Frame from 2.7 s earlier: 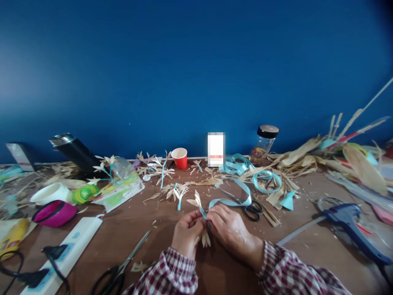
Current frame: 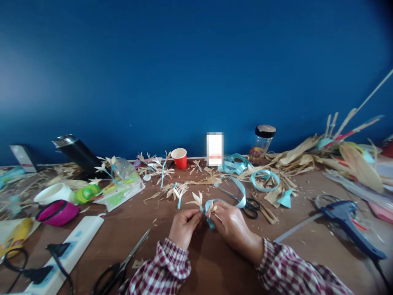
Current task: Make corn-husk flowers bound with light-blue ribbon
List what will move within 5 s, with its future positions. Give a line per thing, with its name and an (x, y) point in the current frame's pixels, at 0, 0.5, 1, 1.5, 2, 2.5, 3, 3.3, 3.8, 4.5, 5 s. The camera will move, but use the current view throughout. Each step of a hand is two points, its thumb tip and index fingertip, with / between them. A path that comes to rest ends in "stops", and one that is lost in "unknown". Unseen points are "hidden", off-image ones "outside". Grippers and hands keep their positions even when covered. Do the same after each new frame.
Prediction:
corn-husk flower sprig with blue-wrapped stem: (204, 211) (204, 211) (208, 209) (213, 201) (214, 206) (214, 206) (206, 202) (203, 202) (201, 200) (194, 195) (195, 196)
long light-blue ribbon strip: (242, 201) (242, 201) (245, 201) (249, 197) (250, 201) (249, 200) (246, 194) (246, 204) (243, 201) (213, 226) (210, 225)
left hand: (205, 213)/(206, 216) (206, 215)/(208, 215) (208, 213)/(208, 210) (215, 206)/(214, 205) (215, 210)/(217, 212) (215, 210)/(217, 207) (209, 205)/(210, 205) (207, 204)/(208, 208) (205, 203)/(207, 206) (197, 199)/(198, 198) (198, 198)/(198, 197)
right hand: (210, 212)/(209, 216) (210, 210)/(213, 218) (213, 205)/(218, 218) (217, 198)/(218, 204) (218, 202)/(218, 210) (222, 213)/(218, 215) (217, 210)/(215, 210) (214, 216)/(214, 218) (212, 214)/(210, 211) (213, 221)/(211, 223) (214, 217)/(216, 219)

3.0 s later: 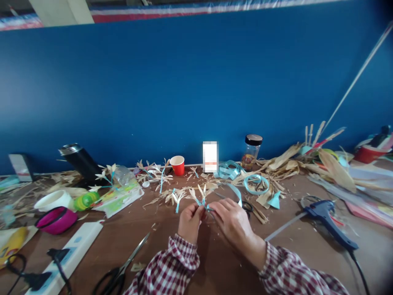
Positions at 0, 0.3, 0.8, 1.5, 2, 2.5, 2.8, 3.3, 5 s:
corn-husk flower sprig with blue-wrapped stem: (202, 203) (200, 203) (198, 202) (192, 198) (192, 198) (194, 199) (196, 200) (185, 195) (194, 199)
long light-blue ribbon strip: (237, 194) (238, 203) (235, 201) (209, 226) (207, 224) (210, 222) (243, 206) (214, 208) (234, 203)
left hand: (205, 205)/(206, 206) (203, 205)/(204, 210) (201, 205)/(203, 208) (194, 201)/(195, 200) (195, 200)/(195, 199) (198, 202)/(199, 201) (199, 203)/(201, 206) (189, 196)/(188, 198) (197, 202)/(198, 205)
right hand: (213, 210)/(210, 210) (209, 216)/(210, 218) (208, 215)/(206, 211) (209, 222)/(208, 223) (210, 216)/(212, 218) (205, 205)/(205, 208) (208, 206)/(207, 210) (220, 203)/(220, 194) (204, 204)/(203, 205)

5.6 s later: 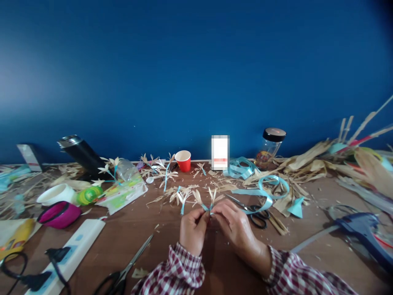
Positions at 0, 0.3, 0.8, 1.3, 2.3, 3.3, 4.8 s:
long light-blue ribbon strip: (253, 211) (255, 212) (257, 209) (258, 201) (255, 203) (224, 207) (257, 188)
left hand: (211, 213)/(214, 215) (213, 213)/(216, 219) (213, 214)/(215, 225) (212, 212)/(213, 217) (215, 214)/(212, 219) (217, 218)/(216, 225) (217, 218)/(218, 224)
right hand: (216, 215)/(212, 217) (217, 213)/(217, 207) (217, 212)/(219, 212) (225, 200)/(220, 203) (227, 202)/(221, 206) (227, 198)/(227, 202) (222, 198)/(219, 196)

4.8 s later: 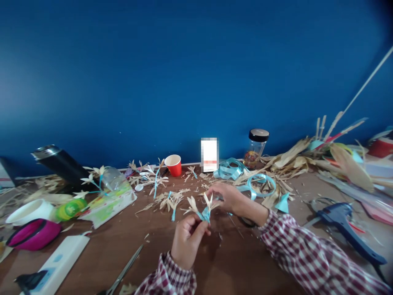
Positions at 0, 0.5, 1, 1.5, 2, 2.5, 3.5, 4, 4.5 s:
long light-blue ribbon strip: (244, 188) (245, 203) (243, 209) (243, 209) (243, 210) (243, 210) (247, 212) (252, 215) (253, 214)
left hand: (207, 221)/(208, 227) (205, 219)/(204, 221) (203, 216)/(202, 219) (204, 218)/(201, 220) (202, 216)/(198, 216) (200, 214)/(198, 213) (200, 218)/(204, 226) (206, 219)/(205, 217) (208, 221)/(211, 223)
right hand: (211, 201)/(209, 199) (209, 213)/(204, 208) (205, 215)/(200, 213) (207, 218)/(198, 206) (204, 215)/(198, 213) (202, 213)/(205, 223) (208, 216)/(210, 225) (212, 218)/(209, 221) (209, 220)/(209, 230)

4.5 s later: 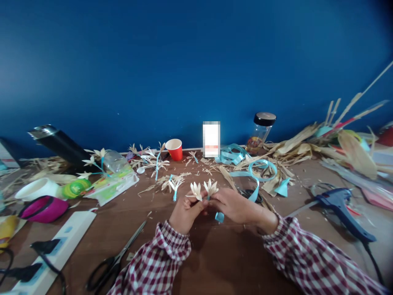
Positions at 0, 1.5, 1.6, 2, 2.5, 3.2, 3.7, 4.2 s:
corn-husk flower sprig with blue-wrapped stem: (204, 197) (196, 194) (196, 193) (199, 198) (199, 201) (203, 191) stops
long light-blue ribbon strip: (254, 195) (253, 208) stops
left hand: (208, 201)/(211, 202) (204, 194)/(200, 208) (203, 193)/(200, 207) (201, 201)/(207, 197) (201, 206)/(202, 203) (203, 195)/(202, 188) (202, 197)/(204, 199) (204, 198)/(206, 198)

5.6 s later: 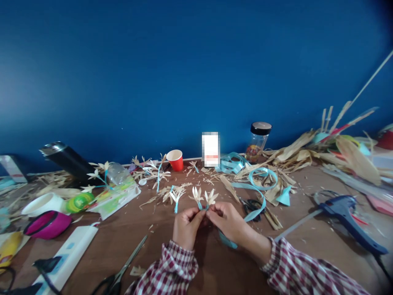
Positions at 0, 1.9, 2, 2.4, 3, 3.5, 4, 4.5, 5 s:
long light-blue ribbon strip: (251, 216) (201, 253) (195, 193) (203, 146) (204, 183) (199, 194) (200, 183) (191, 199) (182, 196)
right hand: (207, 212)/(209, 222) (217, 283)/(198, 265) (201, 204)/(184, 188) (202, 130)/(200, 128) (212, 163)/(210, 159) (206, 200)/(210, 201) (203, 182)/(198, 178) (203, 189)/(201, 186) (206, 213)/(207, 213)

